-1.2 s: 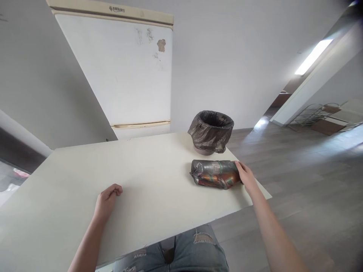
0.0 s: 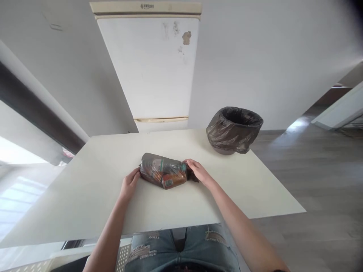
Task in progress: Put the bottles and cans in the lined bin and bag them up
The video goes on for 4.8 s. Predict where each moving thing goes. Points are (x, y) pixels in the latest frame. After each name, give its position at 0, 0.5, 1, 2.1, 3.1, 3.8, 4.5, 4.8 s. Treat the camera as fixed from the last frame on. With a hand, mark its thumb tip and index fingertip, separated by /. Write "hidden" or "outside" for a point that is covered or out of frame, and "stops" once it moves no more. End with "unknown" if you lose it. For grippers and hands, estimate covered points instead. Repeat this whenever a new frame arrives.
dark plastic bag of bottles and cans: (164, 171) (162, 159) (165, 154) (166, 152) (168, 150) stops
left hand: (139, 172)/(142, 169) (150, 154)/(147, 151) (164, 157)/(165, 155) (172, 161)/(175, 161) (168, 162)/(169, 159) stops
right hand: (186, 160)/(182, 165) (179, 168)/(179, 162) (178, 163)/(180, 163) (181, 161)/(182, 161) (178, 165)/(180, 156) (182, 158)/(182, 159) (187, 152)/(186, 151) (176, 166)/(176, 162)

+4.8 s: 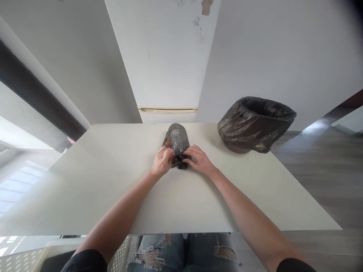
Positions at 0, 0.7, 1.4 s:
left hand: (173, 154)/(175, 155) (187, 165)/(185, 152) (174, 155)/(183, 153)
right hand: (184, 161)/(184, 157) (196, 144)/(196, 149) (192, 150)/(191, 150)

